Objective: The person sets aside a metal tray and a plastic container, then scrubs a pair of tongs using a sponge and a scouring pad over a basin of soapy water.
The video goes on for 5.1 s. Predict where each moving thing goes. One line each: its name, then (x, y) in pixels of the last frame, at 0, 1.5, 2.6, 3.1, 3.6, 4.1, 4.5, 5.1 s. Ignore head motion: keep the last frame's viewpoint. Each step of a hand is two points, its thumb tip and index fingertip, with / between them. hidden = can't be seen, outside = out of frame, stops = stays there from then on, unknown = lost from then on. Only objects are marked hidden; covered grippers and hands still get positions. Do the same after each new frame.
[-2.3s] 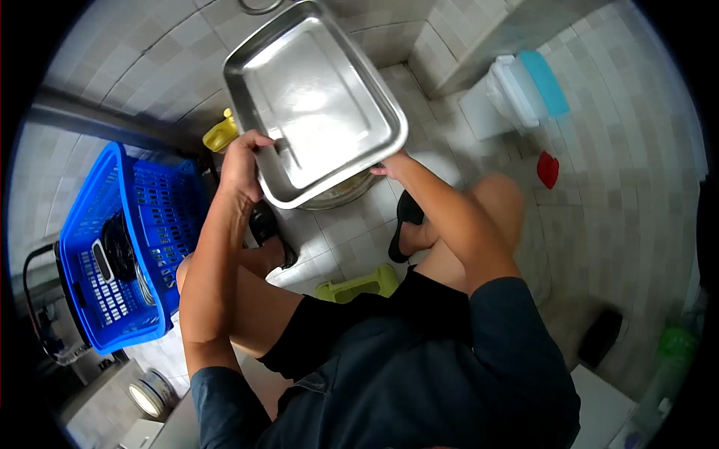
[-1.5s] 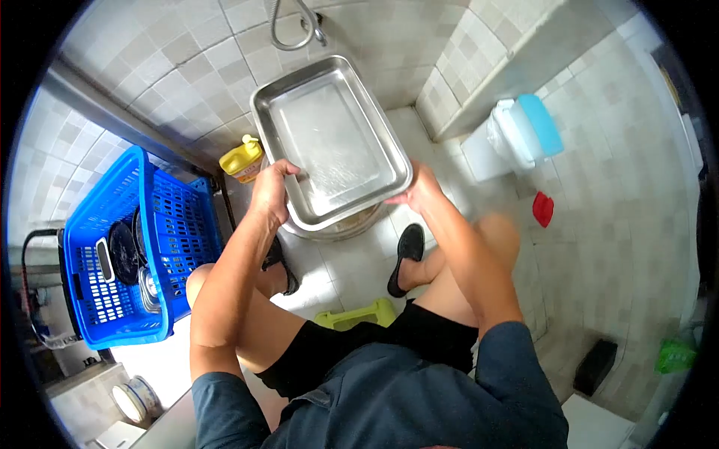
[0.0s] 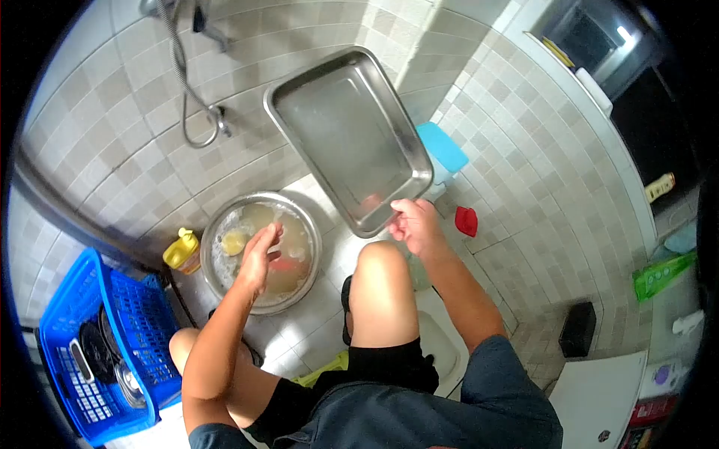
rectangular metal tray: (349, 137) (470, 312) (442, 280) (437, 267) (441, 240) (369, 194) (322, 200) (324, 207)
left hand: (267, 226)/(280, 224) (297, 238)/(297, 239) (375, 201)/(371, 201) (419, 224)/(406, 227) (402, 225)/(389, 229) (319, 195)/(307, 206) (274, 213)/(272, 221) (274, 216)/(270, 227)
right hand: (396, 204)/(397, 211) (502, 317)/(505, 314) (469, 315)/(468, 318) (469, 303)/(469, 307) (478, 265)/(478, 267) (469, 178)/(457, 188) (456, 160)/(452, 176) (449, 160)/(447, 177)

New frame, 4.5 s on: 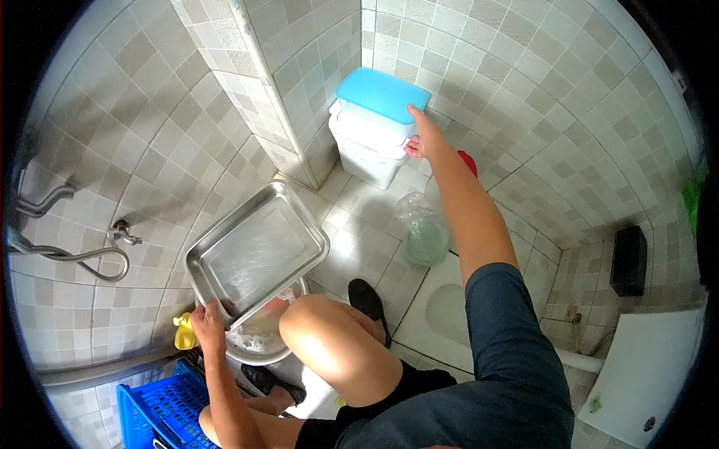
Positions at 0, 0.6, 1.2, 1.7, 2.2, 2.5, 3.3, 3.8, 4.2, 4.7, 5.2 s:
rectangular metal tray: (257, 251) (267, 251) (265, 254) (269, 251) (269, 252) (266, 253) (261, 255) (268, 249) (322, 193) (370, 128) (372, 121)
clear plastic container with blue lid: (382, 101) (376, 101) (375, 103) (378, 104) (381, 107) (385, 108) (385, 107) (397, 101) (481, 176) (500, 230) (490, 234)
left hand: (212, 301)/(218, 306) (220, 296)/(224, 306) (218, 299)/(224, 307) (221, 297)/(226, 305) (222, 299)/(227, 301) (219, 298)/(225, 307) (217, 301)/(222, 310) (220, 297)/(227, 302) (261, 238)/(263, 254) (330, 163)/(328, 176) (350, 150)/(346, 163)
right hand: (407, 105)/(416, 124) (399, 109)/(409, 130) (412, 98)/(424, 100) (414, 102)/(424, 99) (416, 113)/(427, 114) (411, 120)/(425, 132) (423, 118)/(426, 129) (434, 126)/(433, 134) (518, 207)/(520, 216) (532, 264)/(527, 259) (520, 271)/(514, 265)

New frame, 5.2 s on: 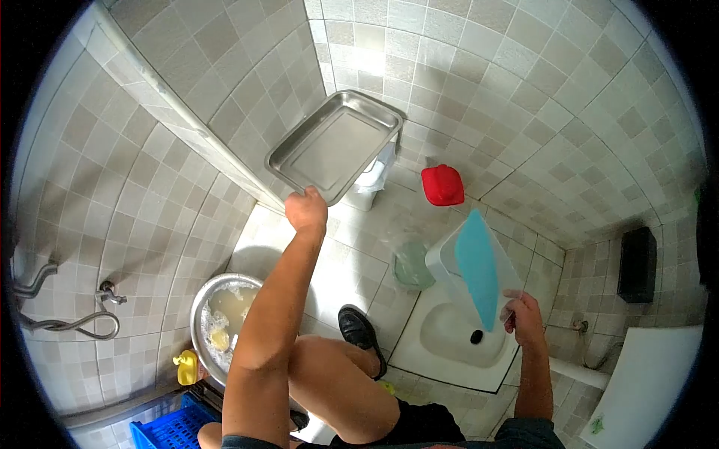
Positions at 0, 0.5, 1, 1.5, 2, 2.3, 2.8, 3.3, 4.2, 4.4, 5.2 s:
clear plastic container with blue lid: (474, 269) (473, 302) (489, 311) (490, 242) (483, 233) (487, 258) (484, 270) (468, 272) (452, 291) (445, 302) (310, 392)
left hand: (309, 188)/(309, 201) (337, 188)/(340, 195) (298, 250)/(299, 246) (266, 350)/(267, 345) (280, 366)/(284, 362) (243, 363)/(247, 359) (203, 382)/(207, 375) (195, 388)/(199, 382) (190, 376)/(189, 365) (187, 386)/(185, 372) outside/(170, 403)
right hand: (512, 303)/(505, 295) (504, 327)/(500, 319) (501, 340)/(496, 343) (488, 272)/(484, 273) (480, 267)/(479, 267) (486, 293)/(485, 293) (506, 305)/(501, 312) (508, 307)/(505, 315) (510, 307)/(509, 315) (509, 310)/(510, 322) (413, 393)/(441, 393)

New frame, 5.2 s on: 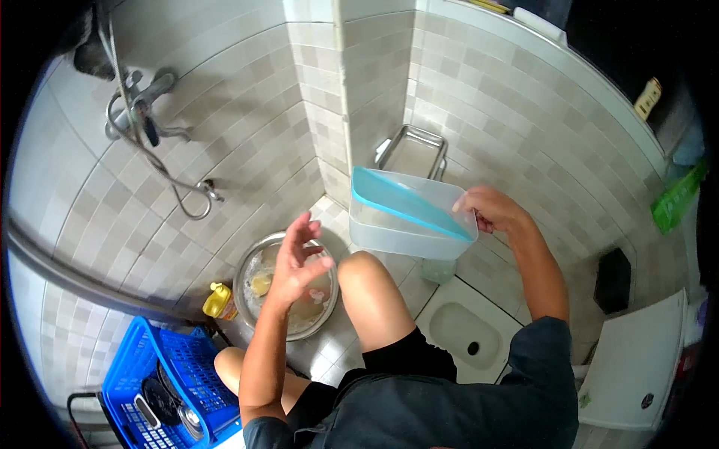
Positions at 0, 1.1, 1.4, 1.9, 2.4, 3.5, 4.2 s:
clear plastic container with blue lid: (411, 213) (383, 239) (394, 234) (381, 211) (406, 216) (605, 74) (608, 62)
left hand: (329, 261)/(308, 215) (348, 292)/(337, 266) (358, 288)/(345, 260) (362, 267)/(343, 242) (387, 268)/(371, 243) (279, 271)/(275, 262) (278, 306)/(271, 299)
right hand: (459, 205)/(469, 213) (439, 207)/(435, 216) (442, 202)/(438, 210) (436, 256)/(435, 237) (418, 257)/(423, 236) (607, 89)/(612, 95) (609, 67)/(617, 72)

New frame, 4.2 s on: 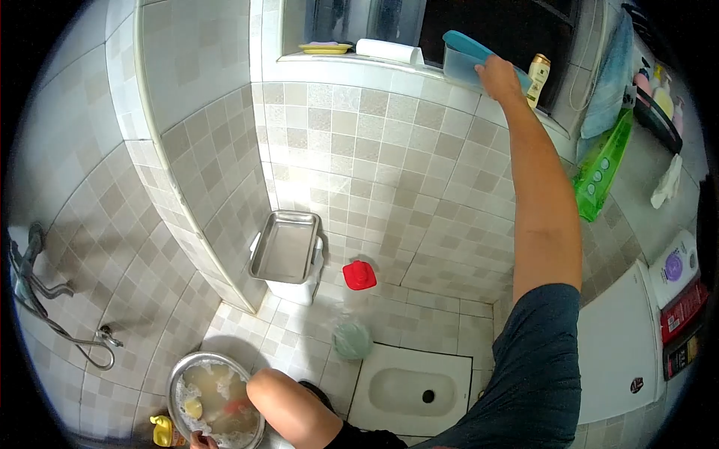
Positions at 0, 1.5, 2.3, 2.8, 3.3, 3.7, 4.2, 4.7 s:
clear plastic container with blue lid: (474, 63) hidden (443, 77) (443, 77) hidden hidden hidden hidden
left hand: (208, 436)/(200, 431) (178, 447)/(173, 445) (177, 441)/(172, 439) (181, 439)/(176, 437) (208, 437)/(205, 438) (228, 429)/(223, 429) (198, 412)/(191, 405) (215, 404)/(222, 403)
right hand: (478, 68)/(488, 69) (225, 380)/(230, 375) (293, 278)/(286, 281) (280, 275)/(268, 282) (224, 360)/(231, 361) (233, 405)/(235, 401) (236, 412)/(234, 407) (211, 399)/(215, 403)

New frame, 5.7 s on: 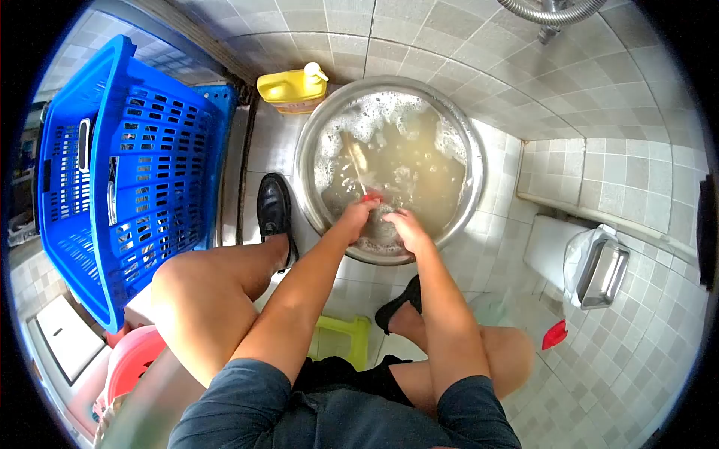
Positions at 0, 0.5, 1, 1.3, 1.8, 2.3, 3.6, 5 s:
metal tongs with red handles: (365, 193) (364, 207) (368, 225) (371, 229) (394, 252) (388, 259) (379, 236) (382, 235)
steel wool scouring pad: (383, 224) (413, 212) (414, 212) (393, 215) (424, 200) (425, 194) (413, 194) (426, 194)
left hand: (377, 200)/(382, 200) (376, 215)/(378, 212) (381, 256)/(378, 239) (382, 267)/(377, 250) (386, 295)/(389, 286) (377, 300)/(382, 289) (365, 273)/(365, 263) (362, 276)/(364, 263)
right hand: (386, 215)/(385, 214) (418, 211)/(421, 204) (414, 217)/(414, 204) (404, 209)/(397, 204) (419, 202)/(421, 203) (426, 193)/(426, 193) (414, 185)/(409, 187) (431, 183)/(420, 186)

